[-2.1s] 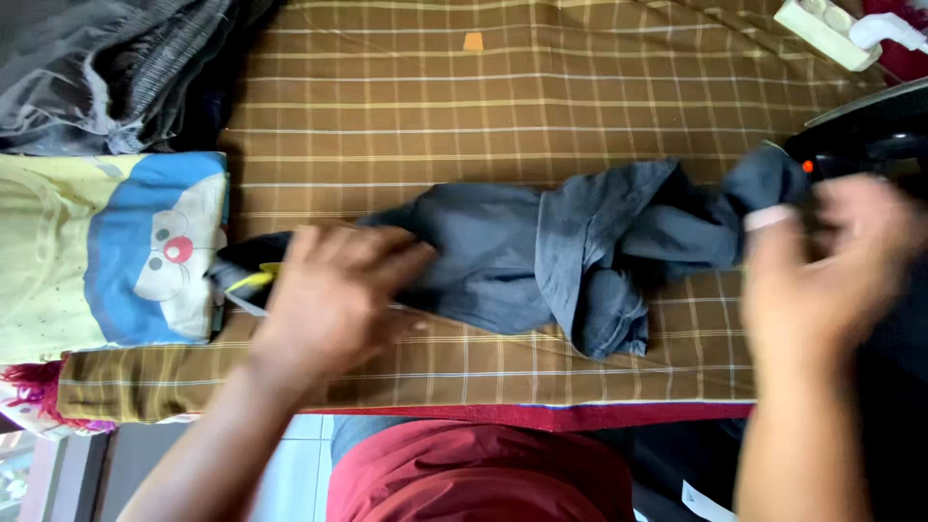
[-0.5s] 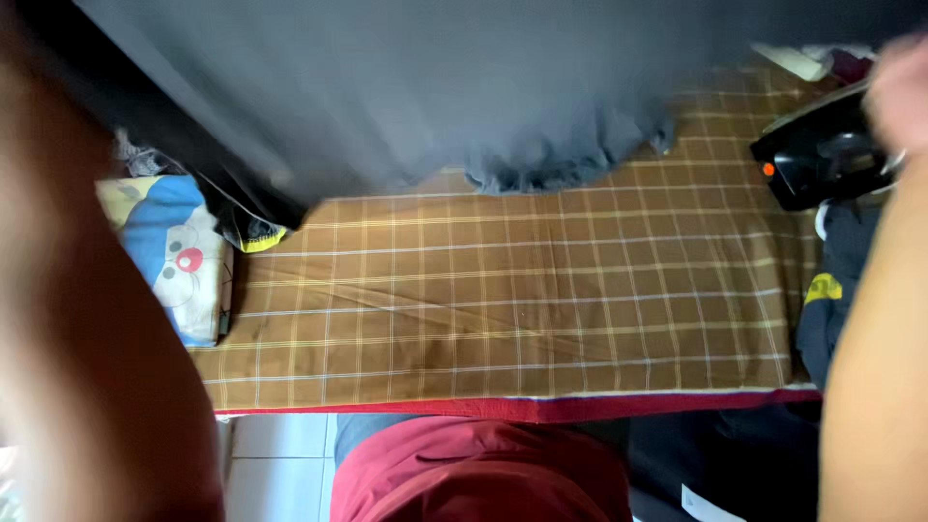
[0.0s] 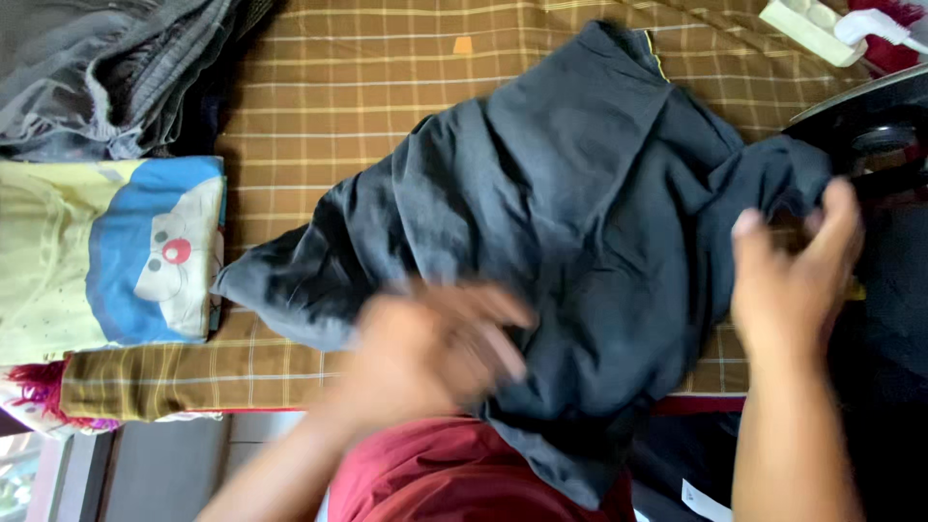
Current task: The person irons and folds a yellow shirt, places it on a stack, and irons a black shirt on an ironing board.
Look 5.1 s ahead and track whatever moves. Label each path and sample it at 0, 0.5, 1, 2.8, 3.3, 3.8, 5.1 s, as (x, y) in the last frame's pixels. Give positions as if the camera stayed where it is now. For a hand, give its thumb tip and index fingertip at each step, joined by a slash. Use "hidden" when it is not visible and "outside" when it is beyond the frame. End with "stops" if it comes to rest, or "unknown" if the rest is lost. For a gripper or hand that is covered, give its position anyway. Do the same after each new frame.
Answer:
dark gray T-shirt with yellow trim: (551, 246) (544, 267) (501, 94) (514, 103) (513, 279) (500, 82) (487, 94)
left hand: (496, 352)/(507, 320) (219, 324)/(228, 298) (121, 63)/(134, 50) outside (151, 324)/(134, 313) unknown
right hand: (747, 224)/(816, 193) (739, 357)/(753, 305) outside outside (880, 248)/(854, 230) outside (680, 150)/(695, 129)

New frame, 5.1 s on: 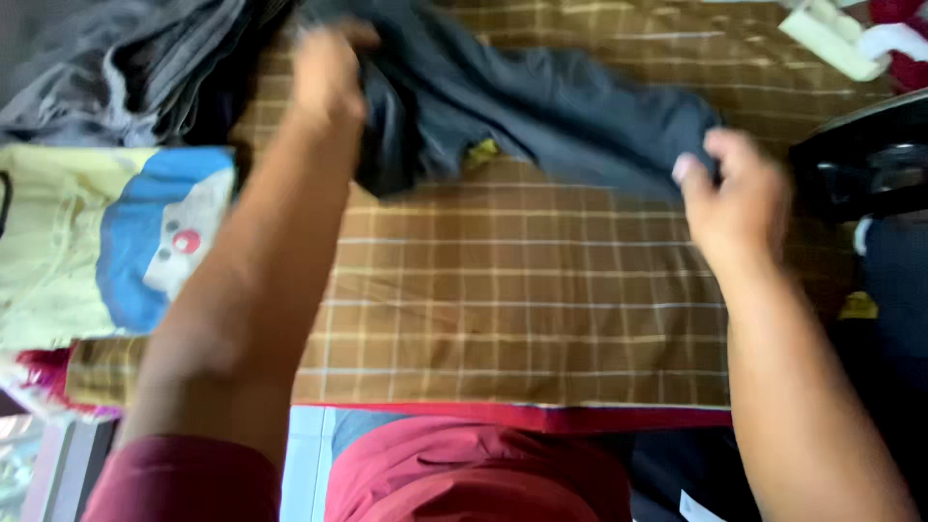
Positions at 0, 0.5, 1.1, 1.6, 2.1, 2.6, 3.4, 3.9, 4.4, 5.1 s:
dark gray T-shirt with yellow trim: (500, 101) (518, 182) (514, 229) (511, 239) (535, 172) (557, 180) (516, 50) (530, 169) (551, 174) (538, 116)
left hand: (379, 51)/(380, 31) (335, 264)/(345, 229) (343, 368)/(356, 354) (377, 140)/(343, 136) (341, 93)/(314, 63) (371, 324)/(364, 325) (143, 78)/(171, 31) (311, 288)/(321, 291) (301, 213)/(325, 196) (337, 242)/(302, 188)
right hand: (691, 166)/(707, 145) (742, 210)/(771, 192) (725, 318)/(756, 325) (614, 162)/(640, 144) (715, 154)/(780, 113) (760, 301)/(776, 299) unknown

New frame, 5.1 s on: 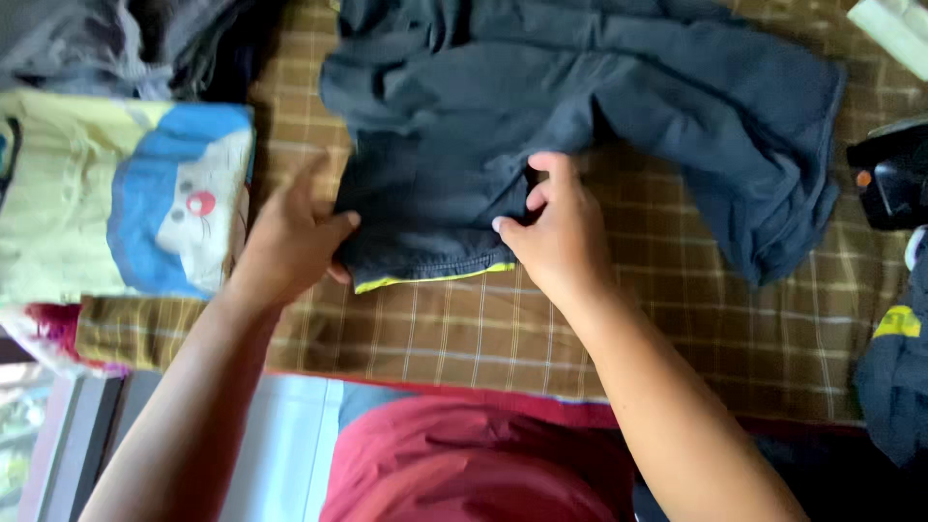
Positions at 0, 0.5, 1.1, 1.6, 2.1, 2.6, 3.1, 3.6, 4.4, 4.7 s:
black iron with white cord: (892, 177) (892, 177) (737, 165) (443, 193) (384, 170) (362, 179) (357, 180) (370, 211) (404, 244) (381, 246)
left hand: (354, 217)/(320, 157) (483, 306)/(507, 224) (385, 165)/(383, 135) (346, 119)/(331, 116) (376, 191)/(329, 152) (379, 259)/(337, 202) (371, 275)/(333, 216) (371, 254)/(336, 219) (365, 296)/(344, 267) (363, 306)/(337, 279)
right hand: (505, 222)/(541, 167) outside (727, 172)/(758, 187) (452, 175)/(496, 160) (401, 167)/(436, 149) (390, 179)/(427, 162) (359, 149)/(398, 141) (379, 183)/(419, 164) (448, 273)/(492, 257) (419, 267)/(470, 247)

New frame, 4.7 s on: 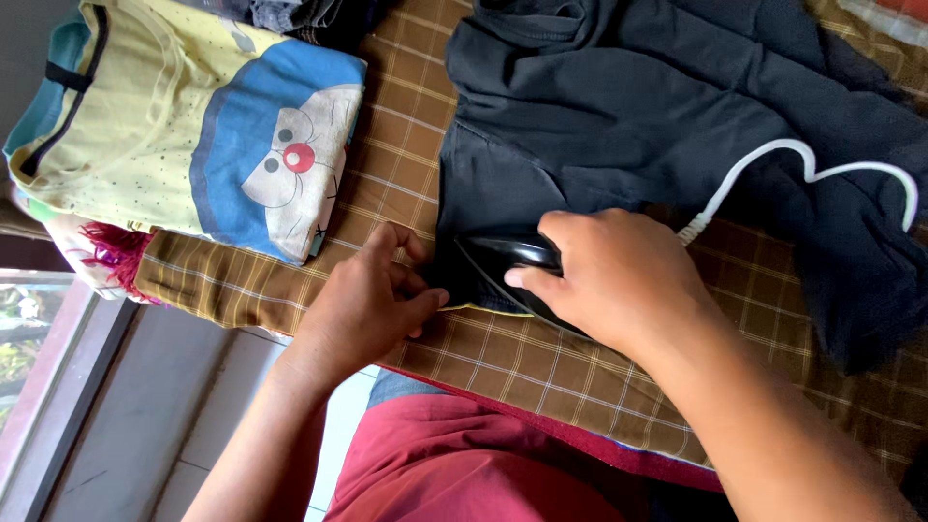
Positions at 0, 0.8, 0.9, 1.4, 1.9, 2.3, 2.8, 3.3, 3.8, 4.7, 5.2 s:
black iron with white cord: (536, 273) (482, 292) (487, 302) (506, 303) (476, 173) (551, 220) (608, 229) (603, 264) (585, 240) (513, 273) (550, 217)
left hand: (441, 300)/(420, 266) (421, 300)/(395, 270) (400, 291)/(380, 269) (498, 335)/(453, 235) (544, 363)/(512, 265) (539, 366)/(514, 266) (511, 232)/(507, 165) (483, 219)/(493, 158) (474, 220)/(482, 153) (404, 149)/(415, 95) (502, 178)/(487, 105)
right hand: (516, 277)/(575, 270) (481, 315)/(537, 303) (484, 330)/(535, 312) (507, 315)/(535, 300) (459, 164)/(510, 154) (530, 199)/(587, 189) (572, 191)/(631, 190) (581, 295)/(629, 280) (557, 190)/(602, 182) (502, 270)/(556, 270) (529, 181)/(539, 171)

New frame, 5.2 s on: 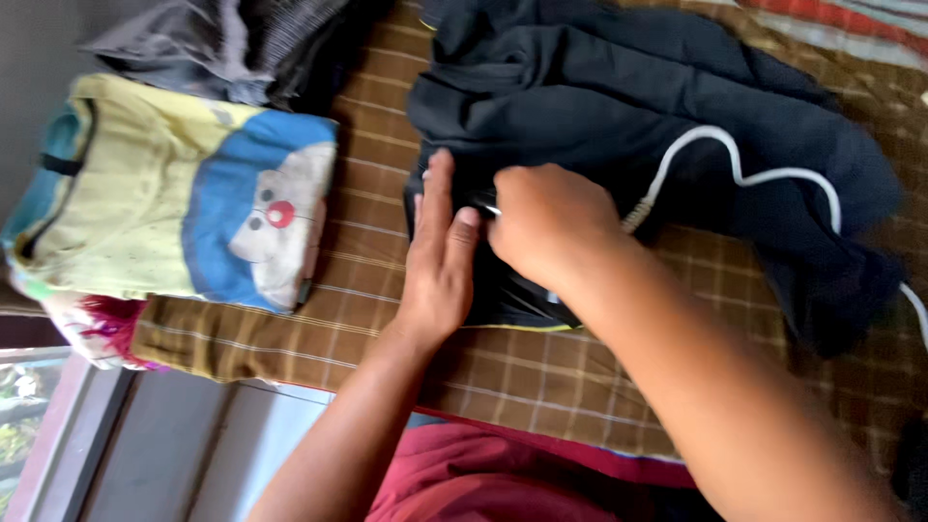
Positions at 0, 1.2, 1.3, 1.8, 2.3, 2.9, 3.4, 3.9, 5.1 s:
dark gray T-shirt with yellow trim: (624, 130) (624, 130) (624, 130) (624, 130) (624, 130) (610, 178) (585, 209) (612, 129) (600, 238)
black iron with white cord: (500, 246) (648, 277) (662, 285) outside outside outside stops
left hand: (468, 213)/(446, 150) (502, 253)/(504, 191) (501, 253)/(505, 193) (500, 254)/(502, 194) (507, 254)/(504, 195) (337, 208)/(332, 215) (221, 132)/(225, 122) (264, 167)/(285, 145) (333, 263)/(298, 262)
right hand: (495, 212)/(504, 202) (564, 272)/(598, 227) (578, 267)/(612, 242) (902, 374)/outside outside outside outside outside (880, 387)/(875, 358)

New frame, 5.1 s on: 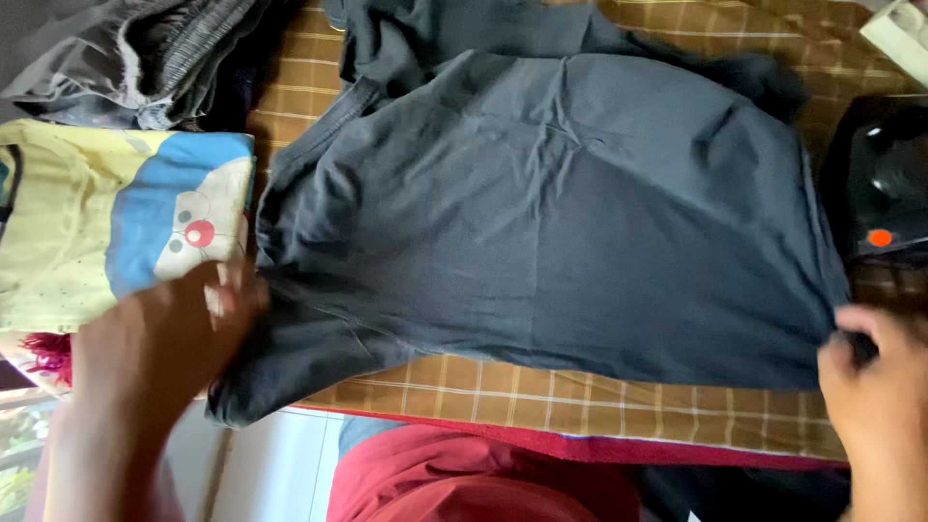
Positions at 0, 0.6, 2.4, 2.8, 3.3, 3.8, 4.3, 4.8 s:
dark gray T-shirt with yellow trim: (536, 218) (549, 203) (535, 194) (531, 192) (507, 181) stops
black iron with white cord: (882, 174) (882, 174) (882, 174) (850, 218) (752, 288) (788, 274) (836, 194) (835, 376)
left hand: (256, 274)/(227, 277) (349, 34)/(345, 35) (293, 255)/(245, 217) (257, 257)/(241, 222) (463, 306)/(446, 230) (645, 337)/(663, 254) (652, 350)/(666, 259) (739, 169)/(761, 143)
right hand: (847, 335)/(840, 306) (742, 115)/(768, 94) unknown

